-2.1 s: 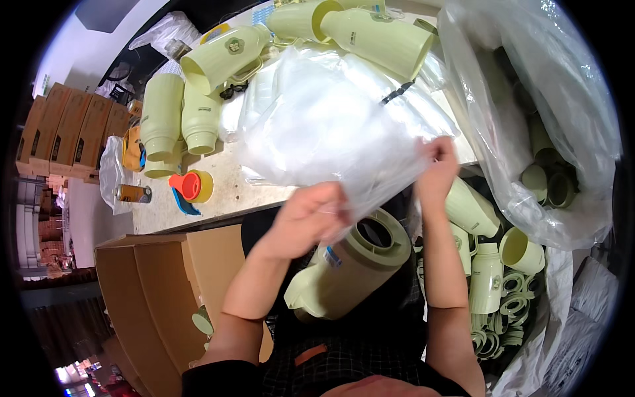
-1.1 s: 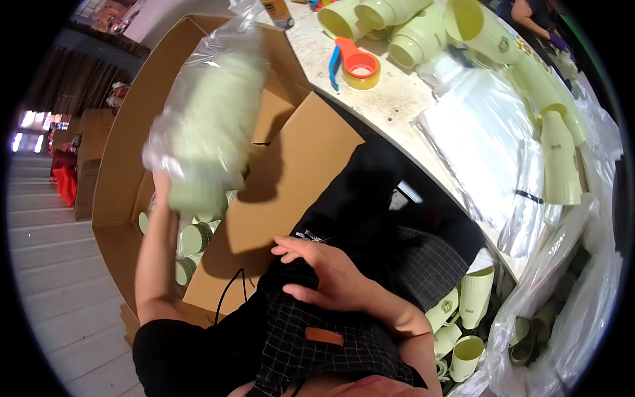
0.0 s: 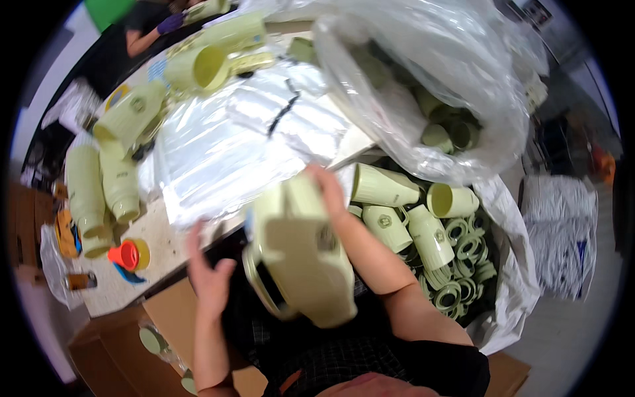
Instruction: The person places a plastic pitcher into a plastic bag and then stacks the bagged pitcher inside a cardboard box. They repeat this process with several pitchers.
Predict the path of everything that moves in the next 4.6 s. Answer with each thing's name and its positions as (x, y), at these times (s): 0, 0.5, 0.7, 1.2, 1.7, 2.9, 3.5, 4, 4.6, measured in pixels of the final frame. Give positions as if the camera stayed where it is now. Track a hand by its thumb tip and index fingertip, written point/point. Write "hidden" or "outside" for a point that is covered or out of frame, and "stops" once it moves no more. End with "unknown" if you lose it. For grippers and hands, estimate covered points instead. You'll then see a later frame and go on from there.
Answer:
pale green plastic pitcher: (303, 248) (281, 291) (268, 270) (210, 292) (300, 290) (293, 313) (289, 286) (295, 277) (304, 279)
green ribbed pitcher cap: (437, 138) (430, 136) (433, 140) (310, 312) hidden hidden hidden hidden hidden
green ring-shaped pitcher base: hidden hidden hidden hidden hidden (316, 284) (318, 254) (319, 262) (304, 260)
clear plastic bag: hidden hidden hidden hidden hidden hidden hidden (225, 169) (260, 160)
left hand: (223, 253)/(207, 230) (228, 305)/(228, 292) (217, 300)/(226, 289) (156, 298)/(149, 271) (275, 314)/(261, 292) (293, 327)/(272, 298) (306, 335)/(305, 315) (236, 145)/(234, 149) (280, 182)/(288, 189)
right hand: (311, 170)/(303, 183) (427, 143)/(431, 127) (422, 148)/(445, 127) (328, 305)/(321, 278) (365, 276)/(371, 278) (325, 311)/(309, 272) (314, 249)/(302, 217) (316, 264)/(293, 225) (283, 196)/(285, 191)

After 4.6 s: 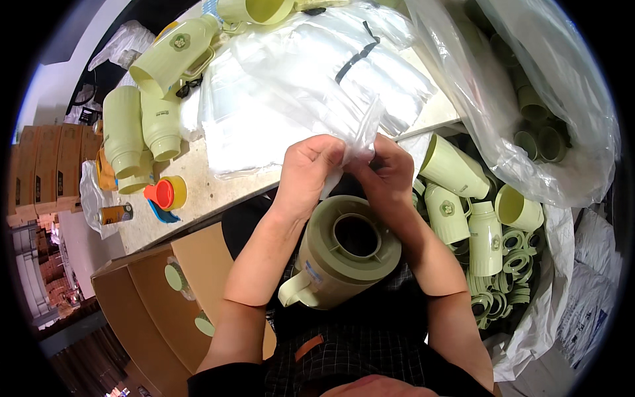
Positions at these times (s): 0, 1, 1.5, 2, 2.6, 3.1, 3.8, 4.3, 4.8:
pale green plastic pitcher: (342, 258) (342, 258) (342, 264) (189, 303) (238, 348) (216, 359) stops
green ribbed pitcher cap: hidden hidden hidden (268, 340) (230, 350) (212, 360) stops
green ring-shaped pitcher base: (353, 238) (353, 238) (363, 233) (120, 277) hidden hidden hidden hidden hidden
clear plastic bag: (327, 109) (336, 145) (352, 217) (184, 296) (243, 348) hidden hidden hidden hidden
pale green plastic pitcher: (454, 169) (454, 169) (454, 169) (454, 169) (454, 169) (454, 169) (454, 169) (460, 171) (379, 275)
left hand: (347, 141)/(356, 150) (343, 177)/(331, 165) (312, 255)/(298, 216) (225, 337)/(213, 335) (245, 359)/(252, 363) (200, 353)/(186, 359) (231, 283)/(215, 273) (372, 252)/(383, 248) (331, 258)/(324, 250)
right hand: (348, 158)/(352, 151) (360, 177)/(360, 166) (405, 240)/(402, 233) (270, 347)/(241, 322) (221, 383)/(199, 354) (249, 383)/(229, 362) (411, 292)/(418, 289) (433, 179)/(443, 173) (503, 156)/(511, 147)

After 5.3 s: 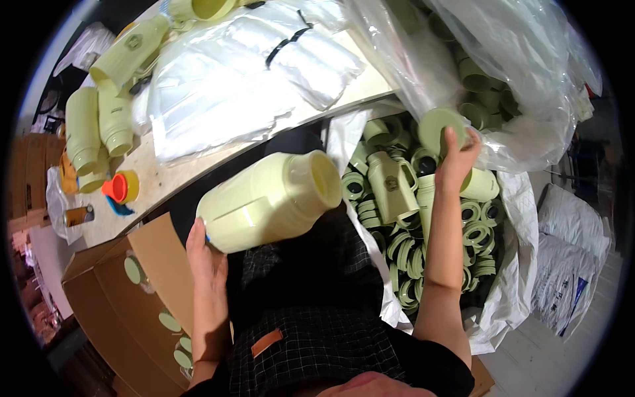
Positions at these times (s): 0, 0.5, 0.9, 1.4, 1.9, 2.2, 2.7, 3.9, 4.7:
pale green plastic pitcher: (268, 201) (231, 227) (198, 249) (255, 223) (264, 229) (283, 234) (275, 254) (271, 245) (277, 234)
green ribbed pitcher cap: (442, 131) (309, 206) (280, 280) (263, 284) (250, 288) (243, 291) hidden (220, 277) hidden
green ring-shaped pitcher base: hidden hidden hidden hidden (338, 204) (353, 188) (317, 218) (309, 210) (305, 222)
left hand: (196, 220)/(209, 209) (174, 254)/(181, 239) (147, 270)/(140, 235) (232, 265)/(215, 238) (219, 254)/(222, 234) (234, 257)/(237, 236) (238, 266)/(243, 248) (215, 89)/(206, 64) (215, 132)/(213, 124)
right hand: (456, 128)/(460, 122) (318, 219)/(309, 180) (310, 237)/(298, 231) (362, 208)/(361, 203) (351, 192)/(356, 175) (349, 204)/(350, 177) (305, 286)/(289, 234) (290, 232)/(274, 195) (292, 228)/(272, 173)

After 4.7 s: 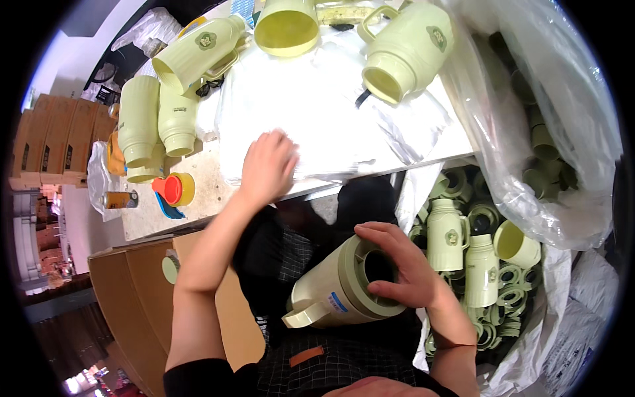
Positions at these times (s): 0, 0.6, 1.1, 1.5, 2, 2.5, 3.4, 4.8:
pale green plastic pitcher: (342, 281) (343, 281) (337, 273) (345, 289) (343, 292) (343, 292) (343, 292) (161, 314)
green ring-shaped pitcher base: (373, 275) (370, 270) (358, 258) (379, 282) (378, 285) (378, 285) (378, 285) hidden
clear plastic bag: hidden (302, 131) (301, 126) (302, 126) (301, 130) (297, 127) (325, 180) (153, 307)
left hand: (295, 159)/(294, 150) (310, 109)/(307, 112) (296, 98)/(300, 102) (303, 109)/(303, 114) (300, 116)/(298, 113) (289, 109)/(291, 108) (337, 216)/(331, 210) (195, 343)/(187, 338)
right hand: (368, 287)/(360, 229) (361, 263)/(350, 220) (342, 238)/(338, 211) (343, 234)/(354, 234) (335, 229)/(347, 228) (340, 225)/(349, 223) (353, 218)/(357, 200) (238, 375)/(197, 351)

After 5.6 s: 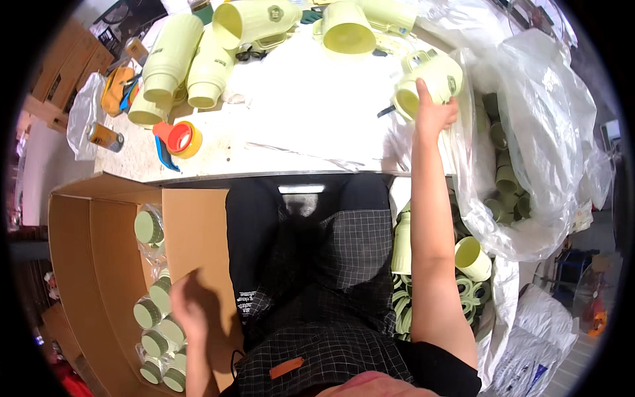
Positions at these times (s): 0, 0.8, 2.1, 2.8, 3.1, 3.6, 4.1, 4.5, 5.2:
pale green plastic pitcher: (430, 83) (422, 82) (329, 230) (319, 240) (303, 237) (329, 239) (323, 240) (337, 252) (342, 269)
green ribbed pitcher cap: hidden hidden (491, 199) (394, 242) (387, 232) (357, 252) (324, 273) (295, 289) hidden
green ring-shaped pitcher base: hidden hidden hidden hidden hidden hidden (387, 219) (372, 224) (382, 256)
left hand: (188, 297)/(185, 284) (261, 243)/(262, 255) (274, 224)/(277, 207) (251, 231)/(263, 224) (243, 257)/(233, 231) (318, 261)/(321, 216) (289, 255)/(279, 230) (298, 266)/(306, 247) (315, 286)/(314, 264)
right hand: (409, 85)/(450, 101) (410, 93)/(426, 94) (496, 188)/(496, 190) (402, 264)/(408, 206) (396, 228)/(390, 204) (389, 233)/(392, 227) (382, 223)/(388, 215) (378, 268)/(374, 225) (419, 266)/(394, 234)

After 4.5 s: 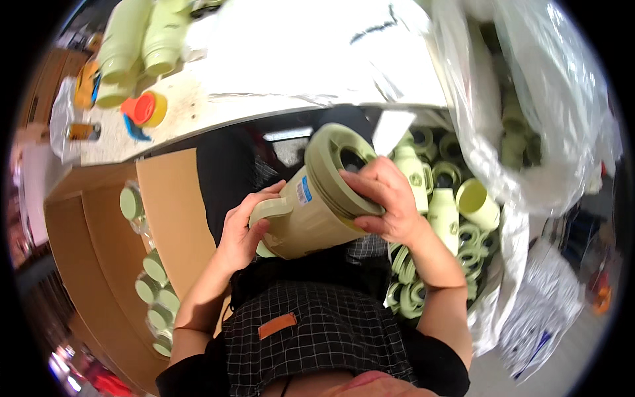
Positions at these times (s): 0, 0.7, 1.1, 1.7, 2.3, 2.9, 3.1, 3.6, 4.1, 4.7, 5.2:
pale green plastic pitcher: (313, 203) (323, 222) (326, 221) (315, 215) (319, 199) (319, 199) (319, 199) (319, 199) (300, 212) (115, 249) (151, 249)
green ribbed pitcher cap: (264, 248) hidden hidden (253, 227) hidden hidden hidden hidden hidden (160, 282) (142, 254)
green ring-shaped pitcher base: (344, 169) (359, 209) (360, 207) (362, 191) (359, 172) (359, 172) (359, 172) (359, 172) (324, 194) hidden hidden
clear plastic bag: hidden hidden hidden (280, 53) (298, 36) (292, 93) (281, 58) (337, 101) (325, 177) (106, 230) (159, 245)
left hand: (271, 220)/(279, 198) (291, 242)/(288, 218) (297, 244)/(290, 217) (300, 31)/(289, 22) (306, 29)/(314, 36) (281, 106)/(292, 97) (290, 98)/(297, 86) (296, 120)/(291, 106) (272, 233)/(245, 192) (153, 285)/(143, 279) (160, 270)/(157, 270)
right hand: (357, 223)/(353, 170) (402, 225)/(374, 181) (401, 109)/(351, 131) (342, 149)/(326, 158) (345, 121)/(342, 123) (418, 117)/(418, 119) (410, 114)/(412, 98) (401, 91)/(406, 94) (345, 230)/(351, 203) (196, 320)/(156, 286) (254, 235)/(244, 217)

